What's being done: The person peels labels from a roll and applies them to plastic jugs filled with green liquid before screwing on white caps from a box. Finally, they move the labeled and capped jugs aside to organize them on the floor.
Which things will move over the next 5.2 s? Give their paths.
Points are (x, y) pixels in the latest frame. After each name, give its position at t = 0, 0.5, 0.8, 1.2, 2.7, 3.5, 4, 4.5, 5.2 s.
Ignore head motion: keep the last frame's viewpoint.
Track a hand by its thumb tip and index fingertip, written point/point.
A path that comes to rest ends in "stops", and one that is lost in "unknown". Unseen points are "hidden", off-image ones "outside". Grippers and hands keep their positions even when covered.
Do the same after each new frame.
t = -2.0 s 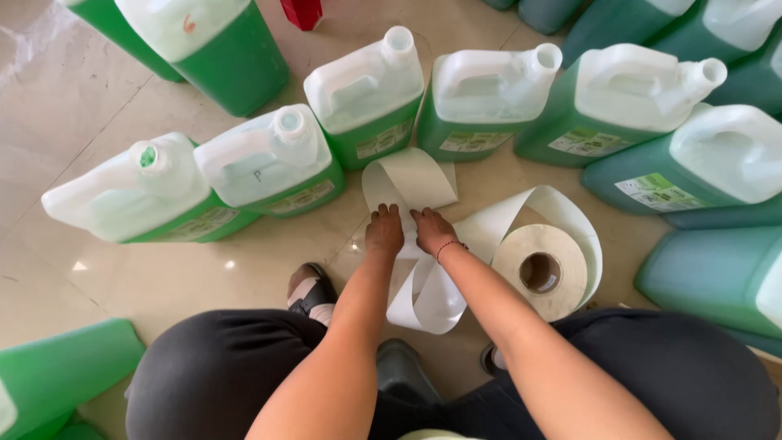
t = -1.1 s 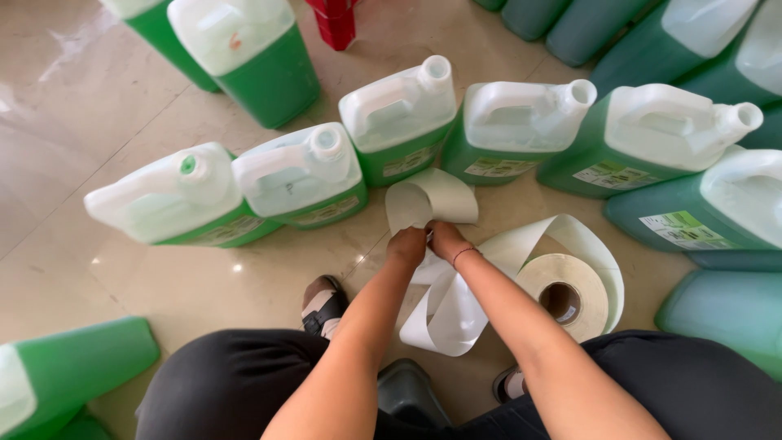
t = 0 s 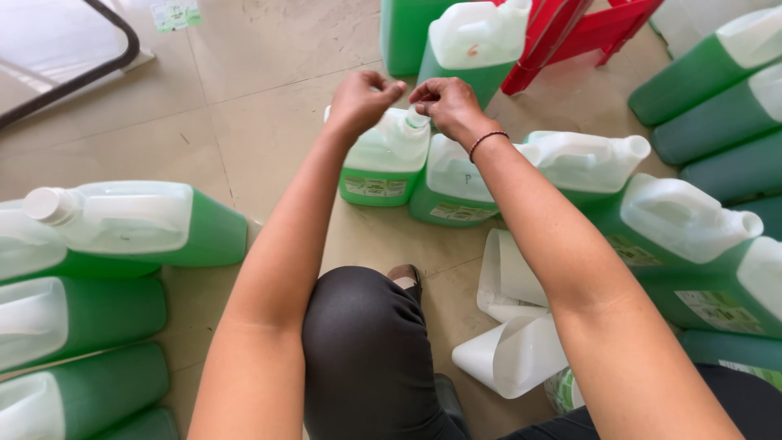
small white jug plug: hidden hidden hidden hidden hidden hidden hidden (691, 101) (744, 205)
left hand: (402, 88)/(388, 95) (413, 112)/(401, 103) (404, 107)/(402, 103) (419, 112)/(405, 99) (414, 118)/(412, 99) (421, 105)/(409, 78) (466, 54)/(470, 86) (693, 106)/(701, 86) (745, 206)/(749, 193)
right hand: (418, 107)/(414, 100) (408, 108)/(415, 104) (417, 107)/(419, 104) (415, 105)/(423, 96) (417, 106)/(422, 104) (425, 94)/(425, 94) (450, 98)/(450, 106) (699, 100)/(706, 94) (738, 209)/(746, 206)

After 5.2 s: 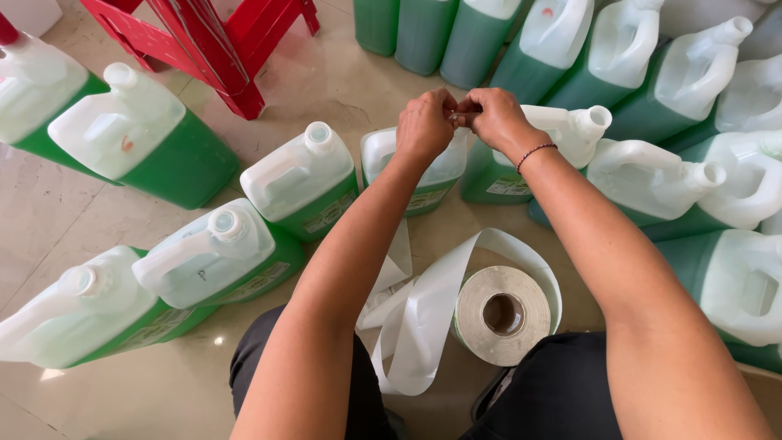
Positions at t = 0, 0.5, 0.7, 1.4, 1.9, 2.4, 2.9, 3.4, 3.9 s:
white label backing strip: (422, 306) (422, 306) (422, 306) (422, 306) (402, 311) (412, 311) (420, 317) (408, 321) (447, 319)
left hand: (455, 122)/(449, 109) (449, 125)/(446, 117) (454, 127)/(441, 121) (411, 181)/(413, 177) (367, 306)/(353, 295) (362, 308)/(359, 300) (371, 309)/(364, 299) (365, 311)/(363, 300) (387, 242)/(401, 244)
right hand: (458, 122)/(462, 114) (460, 123)/(461, 116) (454, 126)/(458, 120) (419, 178)/(411, 159) (385, 299)/(376, 296) (381, 296)/(374, 291) (381, 301)/(379, 297) (379, 310)/(373, 302) (401, 248)/(394, 242)

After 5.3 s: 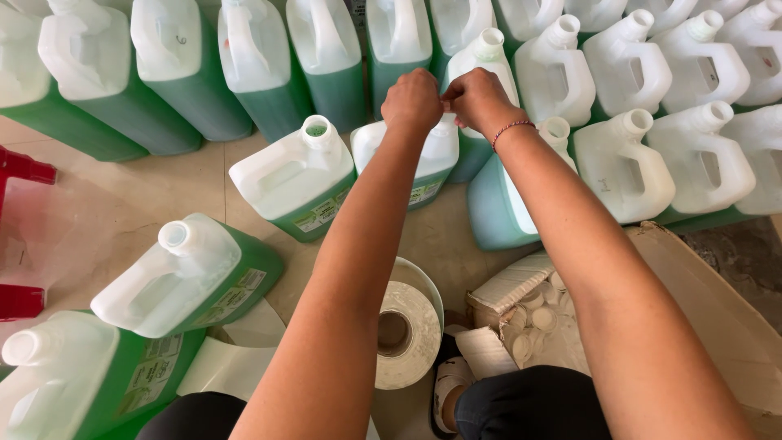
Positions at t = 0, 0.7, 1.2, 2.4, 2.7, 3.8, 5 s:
small white jug plug: hidden (397, 78) (315, 113) (321, 118) stops
left hand: (440, 106)/(429, 92) (400, 61)/(394, 59) (321, 119)/(308, 114) (310, 121)/(308, 122) (305, 125)/(309, 123) (308, 133)/(314, 127) (305, 122)/(304, 121)
right hand: (452, 104)/(446, 107) (387, 93)/(385, 84) (316, 117)/(320, 107) (332, 110)/(329, 110) (339, 113)/(336, 109) (337, 121)/(331, 119) (334, 120)/(328, 112)

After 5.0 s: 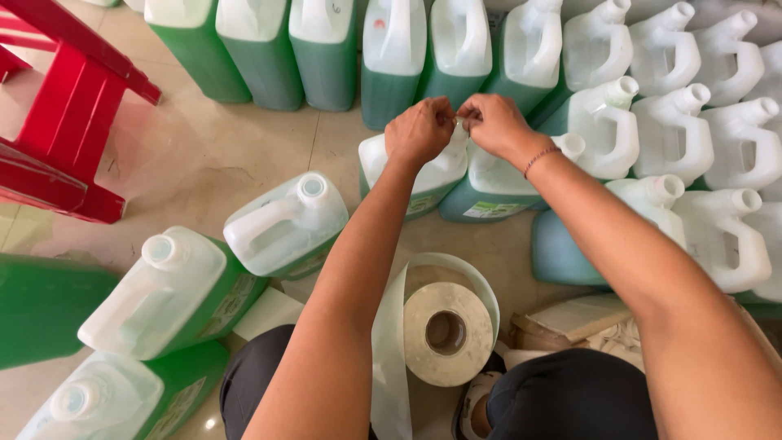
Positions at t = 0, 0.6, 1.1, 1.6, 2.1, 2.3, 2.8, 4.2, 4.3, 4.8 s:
labeled plastic jug of green liquid: (422, 174) (422, 174) (422, 174) (422, 174) (422, 174) (422, 174) (422, 179) (409, 209) stops
small white jug plug: (458, 120) (458, 124) (455, 125) (451, 129) (449, 134) (489, 125) (480, 133) (490, 179) (491, 181) (464, 197)
left hand: (450, 120)/(448, 118) (454, 124)/(457, 121) (452, 130)/(456, 119) (451, 134)/(460, 125) (448, 141)/(454, 132) (445, 149)/(453, 130) (434, 168)/(423, 144) (407, 207)/(422, 190) (406, 194)/(418, 177) (385, 215)/(403, 177)
right hand: (468, 124)/(463, 115) (469, 131)/(463, 128) (465, 128)/(464, 123) (469, 124)/(463, 125) (452, 133)/(455, 128) (482, 121)/(487, 118) (493, 141)/(473, 135) (486, 184)/(476, 181) (487, 185)/(477, 179) (469, 205)/(463, 200)

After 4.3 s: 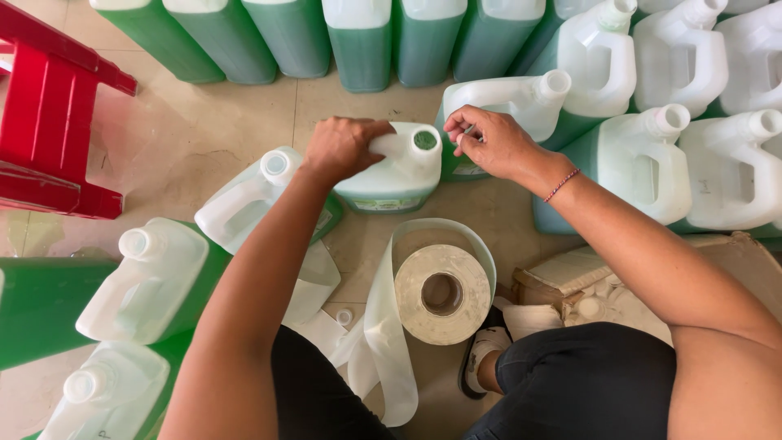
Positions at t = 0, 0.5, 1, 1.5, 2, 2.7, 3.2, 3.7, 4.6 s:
labeled plastic jug of green liquid: (386, 169) (386, 177) (288, 196) stops
small white jug plug: (466, 132) (439, 152) (312, 274) (344, 323) hidden hidden hidden hidden hidden
left hand: (380, 155)/(390, 136) (358, 180)/(369, 136) (320, 326)/(326, 312) (327, 345)/(332, 332) (334, 343)/(337, 336) (342, 334)/(333, 314) (348, 328)/(341, 308) (343, 323)/(339, 314) (342, 339)/(334, 320)
right hand: (462, 137)/(451, 131) (445, 160)/(439, 156) (330, 278)/(323, 277) (349, 320)/(350, 319) (347, 320)/(344, 316) (342, 326)/(333, 321) (348, 321)/(342, 317) (343, 314)/(336, 300) (312, 321)/(327, 310)

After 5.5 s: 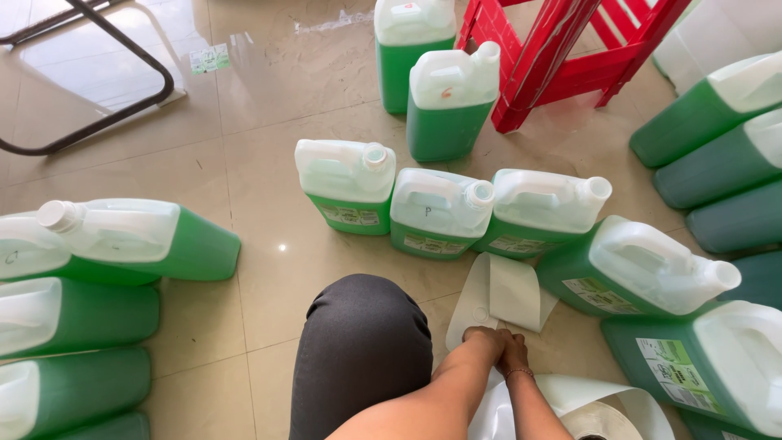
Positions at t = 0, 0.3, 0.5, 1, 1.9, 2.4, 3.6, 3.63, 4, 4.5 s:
small white jug plug: (376, 156) (376, 156) (376, 156) (376, 151) (376, 143) (528, 183) hidden hidden hidden hidden
left hand: (492, 362)/(496, 337) (493, 352)/(497, 338) (504, 346)/(504, 337) (463, 111)/(462, 95) (380, 148)/(384, 140) (527, 193)/(530, 191) (481, 343)/(486, 333) (481, 343)/(487, 332) (492, 345)/(488, 328) (486, 354)/(484, 334)
right hand: (492, 337)/(494, 331) (495, 322)/(501, 320) (495, 318)/(505, 315) (497, 331)/(494, 318) (490, 329)/(488, 319) (494, 327)/(493, 316) (494, 320)/(489, 317) (494, 319)/(489, 316) (497, 316)/(489, 318) (488, 317)/(482, 323)

